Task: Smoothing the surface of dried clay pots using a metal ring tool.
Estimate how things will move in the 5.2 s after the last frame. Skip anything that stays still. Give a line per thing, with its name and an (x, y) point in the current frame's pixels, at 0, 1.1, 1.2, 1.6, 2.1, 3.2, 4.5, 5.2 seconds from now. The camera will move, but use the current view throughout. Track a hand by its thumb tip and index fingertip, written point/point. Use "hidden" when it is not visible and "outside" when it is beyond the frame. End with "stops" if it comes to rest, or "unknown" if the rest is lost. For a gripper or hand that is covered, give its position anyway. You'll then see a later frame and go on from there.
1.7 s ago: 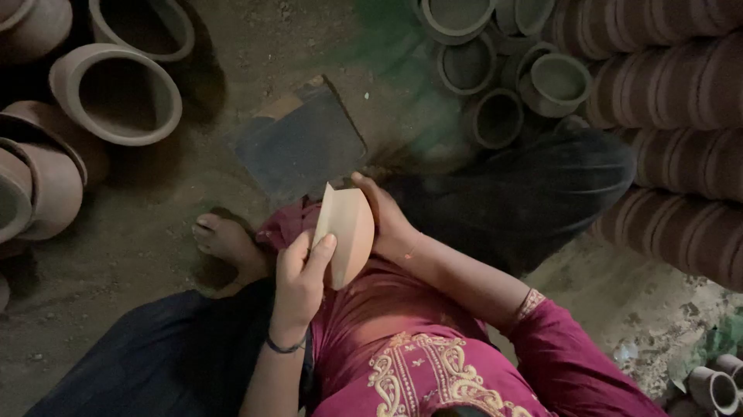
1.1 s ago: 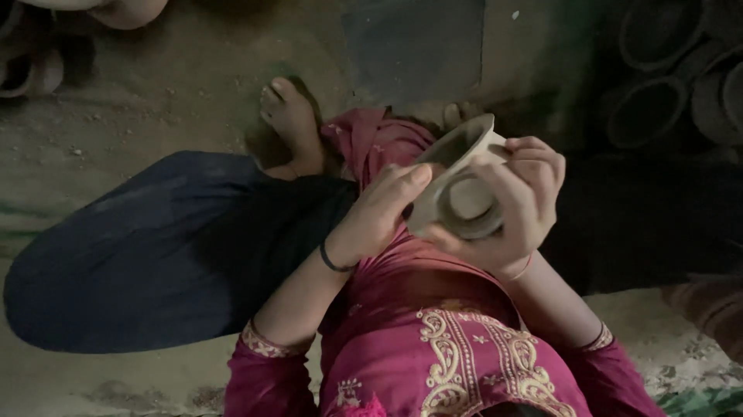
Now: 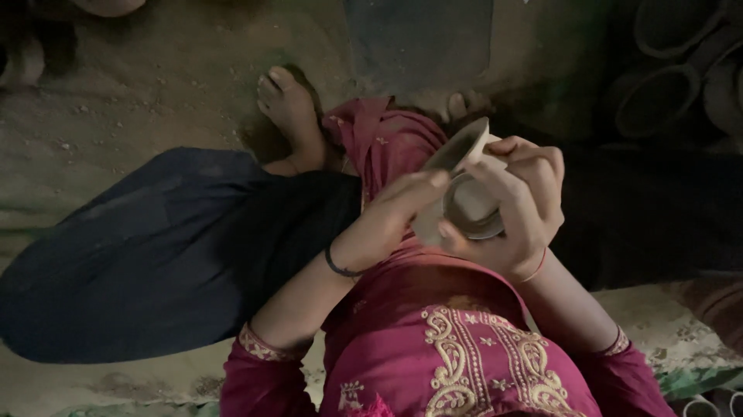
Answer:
shallow beige clay pot: (456, 180) (466, 188) (476, 186) (471, 189) (468, 180) (477, 199) (470, 187) (438, 162)
metal ring tool: (475, 205) (528, 197) (528, 130) (514, 216) (482, 211) (509, 142) hidden (456, 210)
left hand: (427, 183)/(453, 177) (431, 210)/(420, 235) (459, 224)/(446, 239) (441, 200)/(429, 229) (447, 186)/(461, 215) (491, 263)/(485, 240) (425, 238)/(464, 201) (473, 235)/(473, 181)
right hand: (429, 212)/(472, 158) (460, 202)/(470, 162) (515, 144)/(495, 116) (473, 249)/(530, 180) (442, 206)/(480, 168) (508, 117)/(476, 125) (486, 115)/(479, 123) (456, 204)/(467, 144)

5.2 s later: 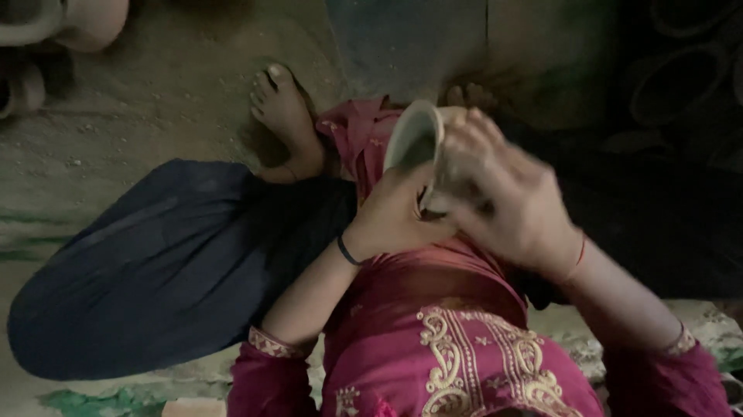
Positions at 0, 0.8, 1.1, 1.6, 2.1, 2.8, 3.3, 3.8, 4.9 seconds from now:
shallow beige clay pot: (427, 151) (417, 25) (411, 19) (403, 11) (416, 24) (430, 44) (421, 29) stops
metal ring tool: (447, 199) hidden hidden (479, 44) (461, 5) hidden hidden hidden hidden
left hand: (468, 225)/(466, 168) (431, 79)/(442, 49) (474, 96)/(474, 87) (421, 65)/(424, 44) (464, 45)/outside (437, 92)/(459, 50) (460, 58)/(447, 2) (459, 64)/(457, 25) (468, 80)/(447, 4)
right hand: (447, 193)/(455, 130) outside unknown

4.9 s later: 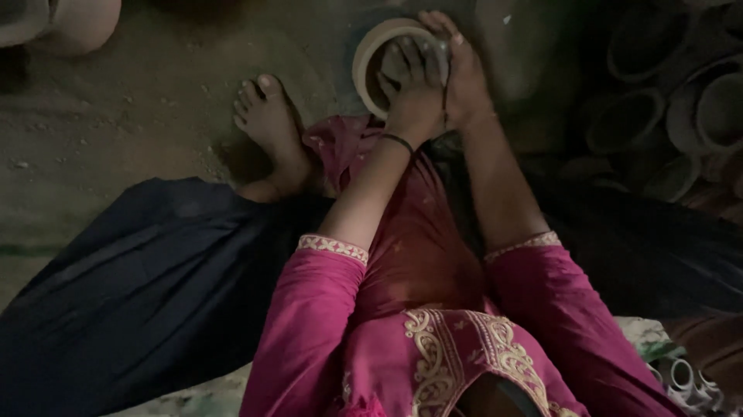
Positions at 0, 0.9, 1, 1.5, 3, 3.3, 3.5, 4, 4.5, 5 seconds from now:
shallow beige clay pot: (401, 70) (408, 77) (411, 80) (405, 68) hidden hidden hidden hidden hidden hidden
pinkish clay pot with a seam: hidden hidden hidden hidden hidden hidden (496, 53) (459, 261) (439, 276) (448, 263)
metal ring tool: hidden hidden hidden hidden (597, 296) (601, 298) (668, 293) (531, 288) (488, 287) (512, 284)
left hand: (442, 115)/(425, 46) (446, 104)/(444, 107) (447, 99)/(446, 99) (433, 86)/(424, 48) outside unknown
right hand: (459, 39)/(433, 13) (404, 56)/(396, 22) (428, 64)/(426, 30) (465, 37)/(453, 22) (585, 312)/(613, 253) (579, 323)/(612, 261) (625, 317)/(670, 254) (505, 305)/(509, 253) (473, 319)/(449, 269) (481, 308)/(482, 262)

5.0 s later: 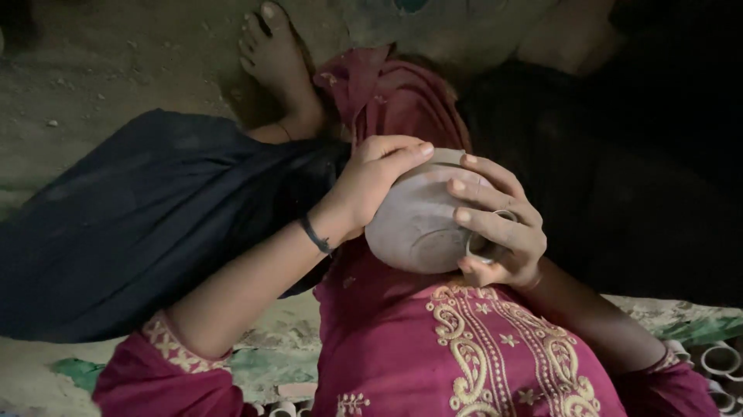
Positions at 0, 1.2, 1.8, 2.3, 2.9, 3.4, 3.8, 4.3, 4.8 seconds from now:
pinkish clay pot with a seam: (427, 212) (420, 216) (428, 199) (414, 205) (424, 172) (467, 106) (455, 136) (445, 143) (443, 145)
metal ring tool: (492, 236) (456, 231) (494, 229) (442, 209) (493, 191) (489, 195) (483, 199) (497, 216) (472, 204)
left hand: (426, 147)/(440, 159) (472, 142)/(470, 159) (440, 130)/(469, 130) (469, 126)/(479, 140) (416, 115)/(439, 126) (467, 155)/(435, 161) (432, 164)/(429, 187) (415, 159)/(411, 195) (414, 154)/(415, 194)
right hand: (456, 261)/(459, 210) (436, 245)/(413, 202) (468, 243)/(477, 188) (418, 220)/(395, 190) (485, 215)/(485, 154) (524, 101)/(515, 60) (437, 201)/(518, 136) (453, 193)/(509, 150) (459, 169)/(491, 144)

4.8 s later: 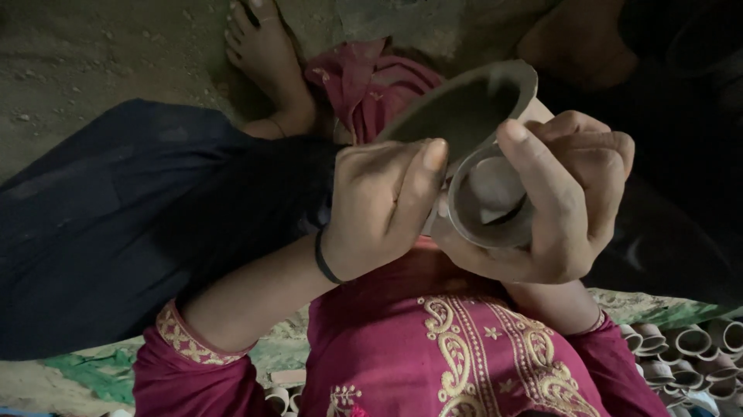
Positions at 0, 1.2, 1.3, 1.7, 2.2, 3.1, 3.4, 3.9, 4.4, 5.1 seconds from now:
pinkish clay pot with a seam: (464, 137) (467, 123) (466, 119) (470, 109) (458, 118) (469, 133) (506, 148) (481, 151) (486, 143) (490, 150)
metal ring tool: (492, 197) (502, 191) (501, 190) (512, 204) (495, 184) (496, 193) (531, 203) (610, 226) (525, 237) (526, 227)
left hand: (435, 145)/(428, 186) (401, 87)/(400, 147) (394, 85)/(394, 147) (382, 83)/(402, 117) (433, 126)/(421, 169) (450, 144)/(439, 171) (462, 196)/(430, 195) (481, 182)/(433, 211) (464, 196)/(436, 212) (456, 176)/(426, 204)
right hand: (481, 162)/(514, 138) (447, 179)/(516, 134) (445, 176)/(518, 127) (442, 195)/(526, 147) (446, 171)/(512, 129) (452, 173)/(514, 137) (654, 115)/(632, 66) (567, 287)/(682, 148) (477, 206)/(561, 168) (483, 186)/(549, 154)

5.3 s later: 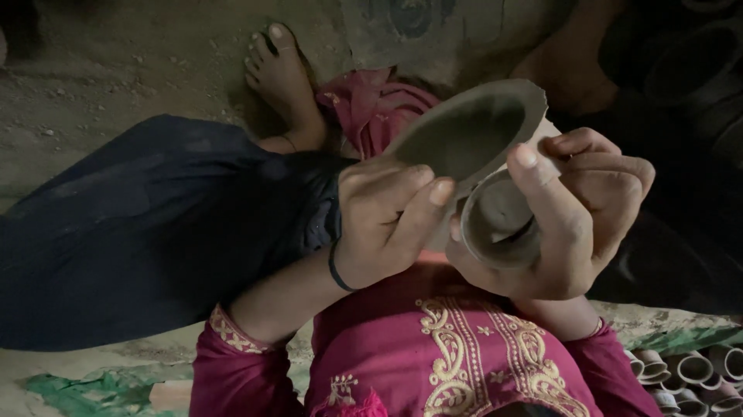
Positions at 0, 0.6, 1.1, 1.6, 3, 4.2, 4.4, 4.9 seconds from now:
pinkish clay pot with a seam: (474, 153) (433, 112) (443, 137) (456, 146) (443, 120) (434, 126) (438, 121) (452, 124)
metal ring tool: (505, 220) (489, 230) (496, 234) (514, 240) (542, 222) (494, 211) (548, 214) (502, 206)
left hand: (446, 178)/(422, 205) (369, 128)/(360, 173) (417, 160)/(384, 194) (384, 125)/(386, 178) (341, 83)/(380, 73) (341, 86)/(391, 78) (340, 84)/(390, 70) (363, 104)/(412, 93)
right hand: (469, 189)/(522, 152) (469, 226)/(500, 186) (448, 220)/(506, 177) (465, 231)/(522, 185) (526, 201)/(590, 149) (457, 208)/(505, 167) (490, 225)/(554, 154) (457, 219)/(517, 178)

